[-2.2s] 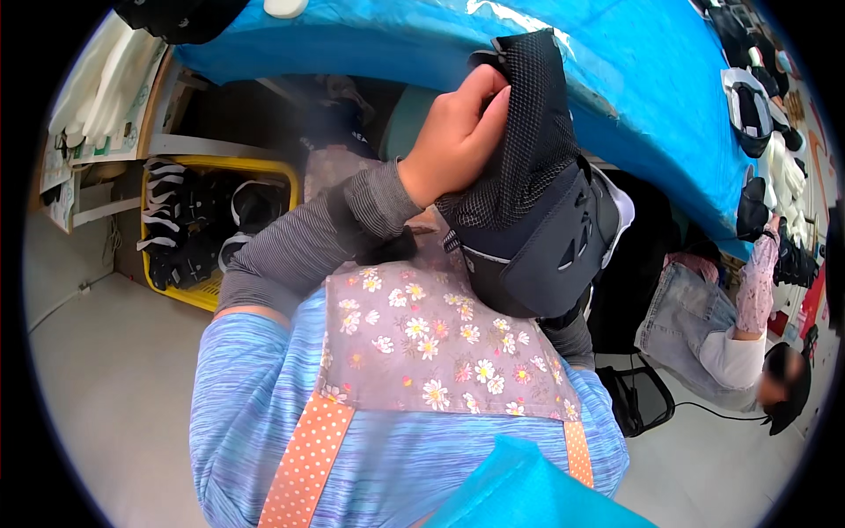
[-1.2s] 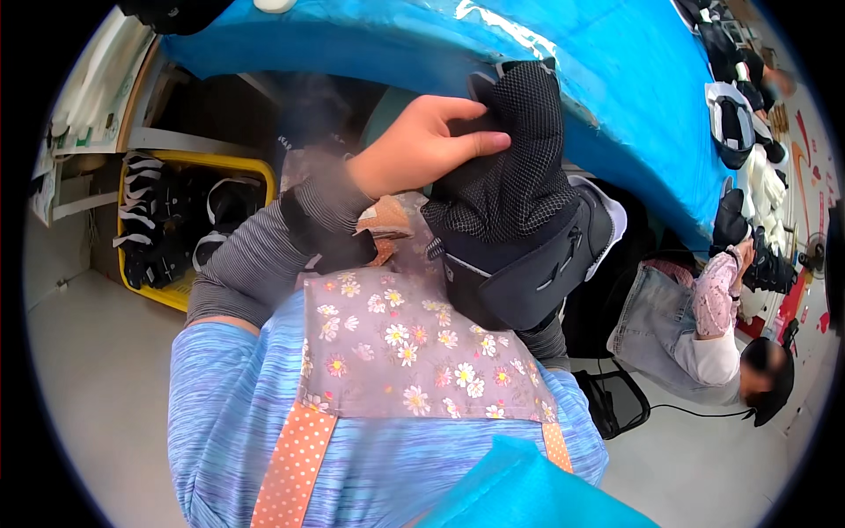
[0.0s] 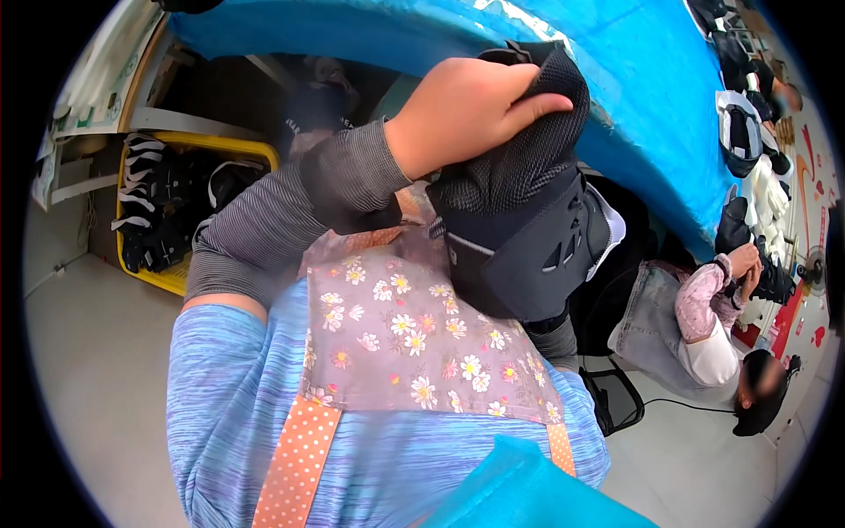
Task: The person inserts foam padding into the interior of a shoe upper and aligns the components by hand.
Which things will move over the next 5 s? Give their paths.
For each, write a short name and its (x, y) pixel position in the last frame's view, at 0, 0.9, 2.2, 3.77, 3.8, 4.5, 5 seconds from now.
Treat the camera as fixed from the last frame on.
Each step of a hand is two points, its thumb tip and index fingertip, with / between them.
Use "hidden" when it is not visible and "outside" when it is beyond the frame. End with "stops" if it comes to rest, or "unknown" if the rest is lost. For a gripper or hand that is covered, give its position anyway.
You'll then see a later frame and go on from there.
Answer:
black shoe upper with mesh lining and white trim: (522, 211) (516, 224) (538, 245) (526, 232) (522, 230) (523, 258) (571, 118)
left hand: (558, 114)/(526, 92) (508, 130)/(507, 112) (488, 306)/(532, 260) (463, 178)/(481, 157) (471, 170)/(483, 136) (493, 264)/(504, 216) outside/(560, 30)
right hand: (512, 166)/(491, 134) (506, 166)/(487, 135) (519, 188)/(509, 155) (496, 185)/(508, 149) (493, 184)/(511, 148) (506, 182)/(521, 153) (508, 141)/(533, 123)

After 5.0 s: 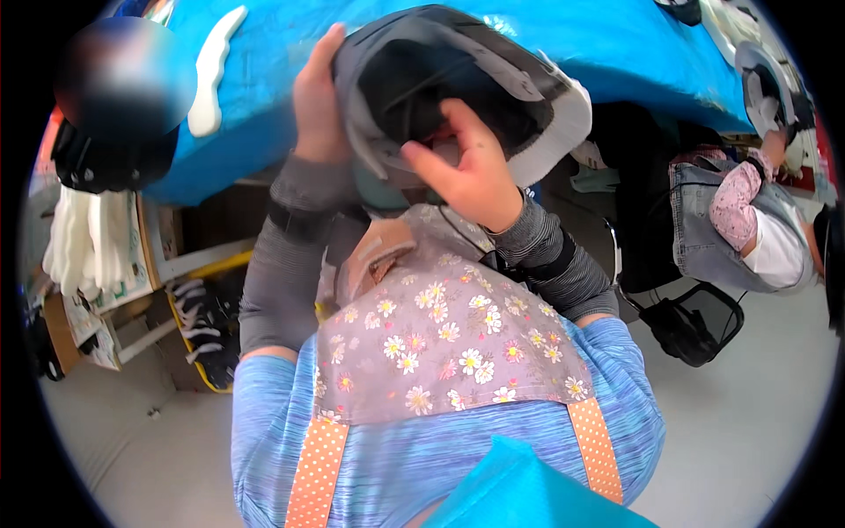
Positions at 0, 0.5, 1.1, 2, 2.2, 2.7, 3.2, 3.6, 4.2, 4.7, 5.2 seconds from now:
black shoe upper with mesh lining and white trim: (456, 95) (379, 47) (387, 72) (449, 56) (441, 55) (460, 62) (457, 89) (463, 79) (476, 54) (428, 52) (429, 62)
left hand: (333, 35)/(385, 34) (273, 61)/(299, 37) (344, 86)/(309, 54) (338, 52)/(363, 46) (340, 44)/(371, 37) (379, 65)/(365, 43) (408, 90)/(385, 42) (402, 66)/(384, 38) (384, 48)/(369, 36) (359, 29)/(361, 24) (339, 29)/(343, 10)
right hand: (417, 153)/(434, 120) (408, 125)/(451, 31) (426, 54)/(443, 21) (539, 42)/(549, 49) (533, 55)/(549, 48) (415, 94)/(418, 80) (429, 63)/(423, 67) (460, 54)/(424, 58) (421, 71)/(416, 55) (367, 93)/(364, 74) (406, 60)/(405, 56)

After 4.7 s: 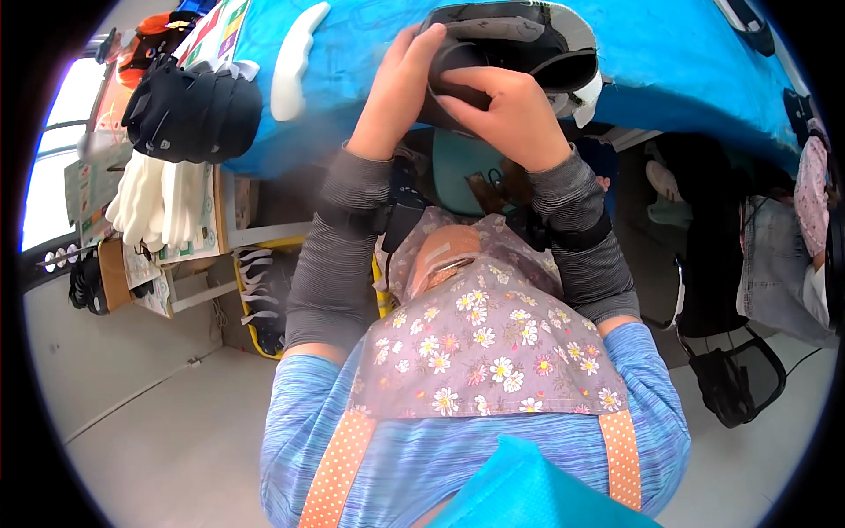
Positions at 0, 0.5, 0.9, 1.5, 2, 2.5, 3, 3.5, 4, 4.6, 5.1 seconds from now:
black shoe upper with mesh lining and white trim: (508, 63) (510, 72) (518, 72) (519, 74) (521, 72) (519, 101) (518, 229) (491, 237) (504, 233) (511, 237) (466, 241)
left hand: (440, 35)/(444, 30) (422, 33)/(425, 14) (437, 24)/(455, 6) (439, 28)/(457, 15) (445, 27)/(456, 13) (496, 119)/(447, 44) (471, 219)/(503, 144) (442, 236)/(485, 168) (468, 207)/(492, 154) (447, 237)/(477, 169) (402, 247)/(415, 190)
right hand: (448, 97)/(446, 79) (488, 68)/(487, 65) (462, 95)/(465, 82) (467, 99)/(464, 85) (457, 111)/(459, 95) (464, 146)/(463, 129) (534, 224)/(529, 198) (492, 226)/(512, 228) (510, 226)/(536, 213) (502, 215)/(513, 206) (451, 255)/(448, 241)

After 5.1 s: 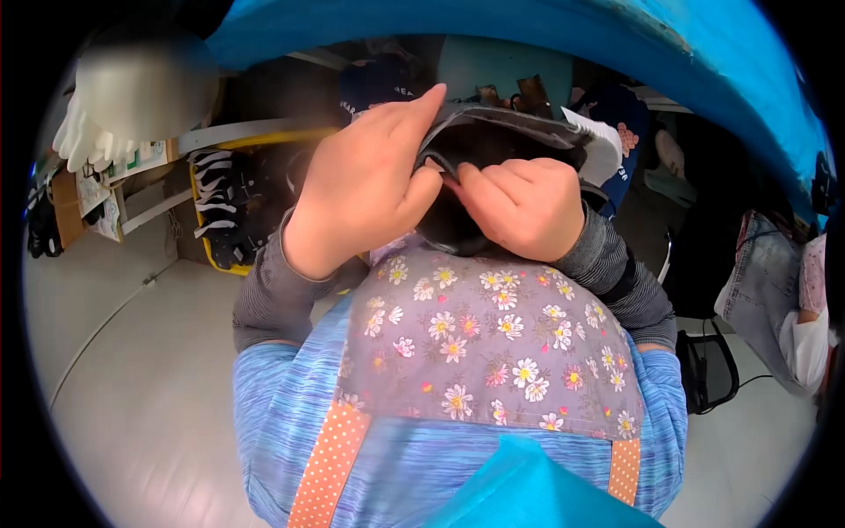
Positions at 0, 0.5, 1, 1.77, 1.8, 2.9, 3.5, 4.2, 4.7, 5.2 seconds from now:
black shoe upper with mesh lining and white trim: (502, 172) (495, 177) (508, 159) (505, 162) (504, 162) (493, 161) (496, 147) (524, 148) (529, 153) (427, 29)
left hand: (412, 164)/(444, 90) (452, 159)/(447, 106) (432, 146)/(463, 86) (428, 147)/(461, 115) (429, 147)/(469, 115) (457, 176)/(467, 120) (442, 141)/(466, 112) (493, 142)/(489, 116) (495, 136)/(494, 108) (269, 63)/(237, 15)
right hand: (474, 185)/(477, 167) (477, 144)/(511, 154) (469, 158)/(485, 151) (475, 174)/(507, 167) (475, 177)/(507, 167) (502, 170)/(509, 158) (523, 161)/(532, 140) (546, 128)/(569, 114) (542, 128)/(567, 116) (609, 187)/(659, 63)

